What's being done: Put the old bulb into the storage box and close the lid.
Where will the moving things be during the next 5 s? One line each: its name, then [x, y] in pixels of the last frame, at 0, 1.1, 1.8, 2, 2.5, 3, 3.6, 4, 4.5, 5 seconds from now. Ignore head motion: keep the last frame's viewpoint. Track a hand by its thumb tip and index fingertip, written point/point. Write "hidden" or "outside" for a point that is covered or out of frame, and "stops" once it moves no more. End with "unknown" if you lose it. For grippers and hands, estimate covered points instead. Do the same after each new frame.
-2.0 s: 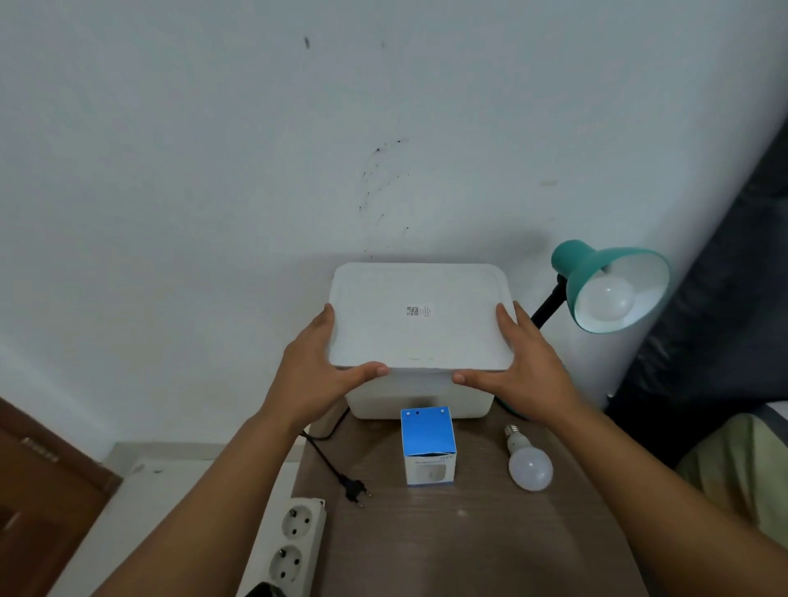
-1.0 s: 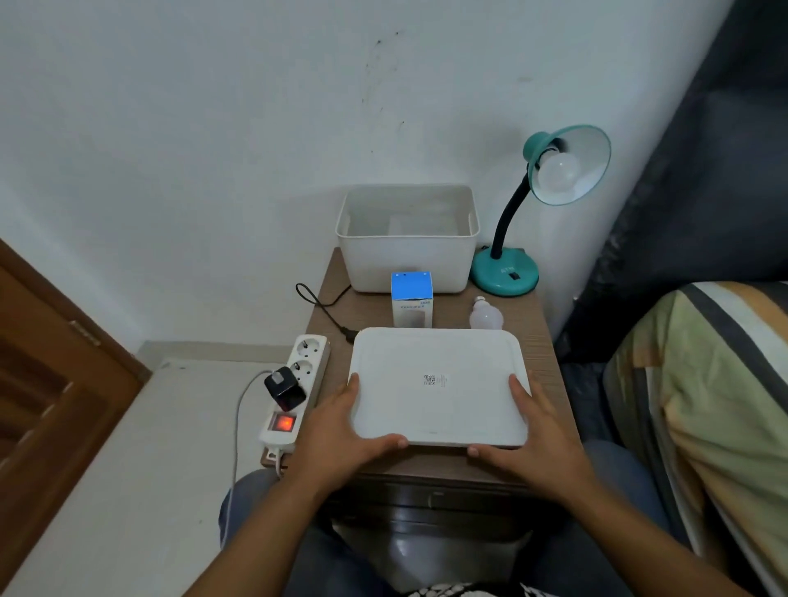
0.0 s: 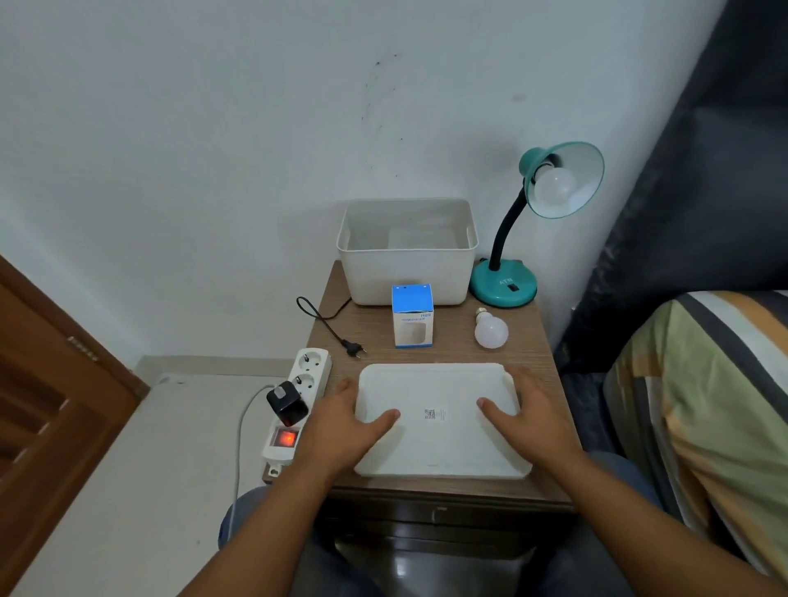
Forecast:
white storage box lid: [441, 418] [441, 418] [441, 418] [441, 418] [441, 418] [441, 418] [439, 421] [441, 422] [429, 328] [411, 229]
white light bulb: [490, 330] [491, 282] [440, 228] [440, 235] [441, 239] [441, 239] [441, 239] [441, 239] [441, 239] hidden
left hand: [398, 408]/[368, 387] [380, 241]/[346, 239] [374, 247]/[337, 235] [374, 249]/[337, 235] [368, 269]/[332, 234] [398, 415]/[363, 369] [411, 469]/[362, 386] [417, 473]/[360, 389] [403, 382]/[344, 296] [385, 251]/[338, 203]
right hand: [481, 396]/[505, 364] [477, 302]/[489, 266] [430, 239]/[435, 216] [430, 248]/[435, 226] [465, 243]/[473, 214] [486, 391]/[499, 357] [482, 476]/[498, 387] [485, 476]/[505, 387] [476, 382]/[498, 290] [445, 268]/[469, 204]

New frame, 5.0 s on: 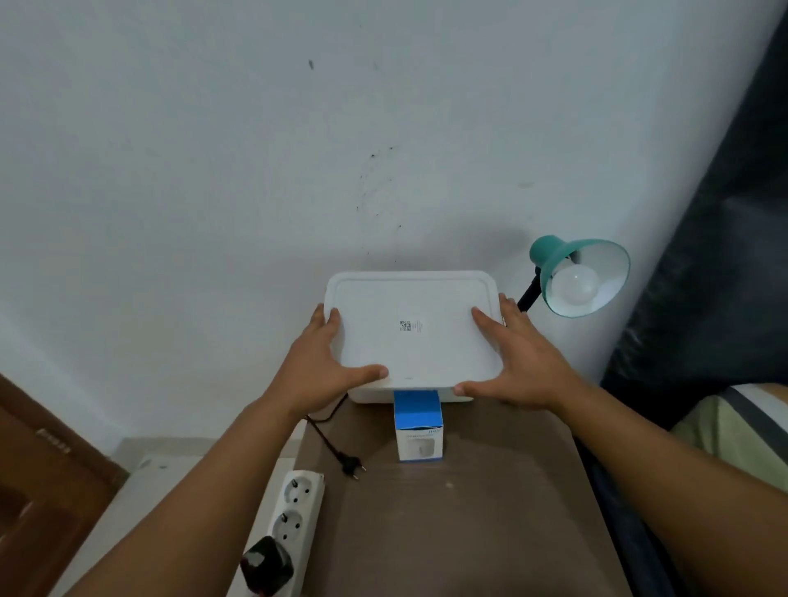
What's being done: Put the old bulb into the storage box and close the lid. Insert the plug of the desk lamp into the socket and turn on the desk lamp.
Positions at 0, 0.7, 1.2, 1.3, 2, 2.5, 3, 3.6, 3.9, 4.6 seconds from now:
black lamp plug: [351, 465] [351, 465] [351, 465] [351, 465] [351, 465] [351, 465] [352, 459] [312, 464] [295, 482] [298, 492]
left hand: [384, 366]/[331, 304] [366, 322]/[346, 302] [368, 322]/[344, 300] [368, 322]/[342, 300] [277, 428]/[268, 396] [287, 500]/[292, 469] [284, 507]/[288, 480] stops
right hand: [455, 385]/[479, 302] [443, 353]/[460, 295] [445, 352]/[461, 298] [445, 352]/[462, 299] [397, 391]/[393, 357] [340, 452]/[336, 419] [338, 469]/[343, 453] [310, 469]/[305, 457] [300, 483]/[286, 482] [299, 490]/[289, 487]

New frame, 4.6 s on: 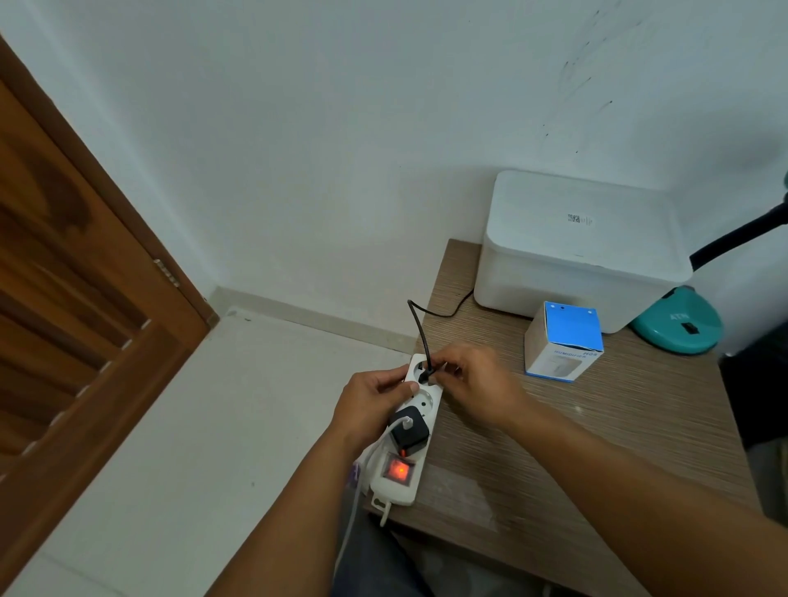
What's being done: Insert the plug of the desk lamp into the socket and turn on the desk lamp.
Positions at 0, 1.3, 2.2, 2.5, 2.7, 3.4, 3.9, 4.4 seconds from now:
left hand: [415, 387]/[417, 367] [522, 371]/[522, 346] [681, 396]/[668, 337] [689, 391]/[673, 324] [690, 394]/[671, 323] [701, 387]/[684, 318] stops
right hand: [432, 374]/[421, 369] [574, 437]/[566, 409] [693, 389]/[713, 354] [683, 363]/[707, 325] [678, 362]/[704, 319] stops

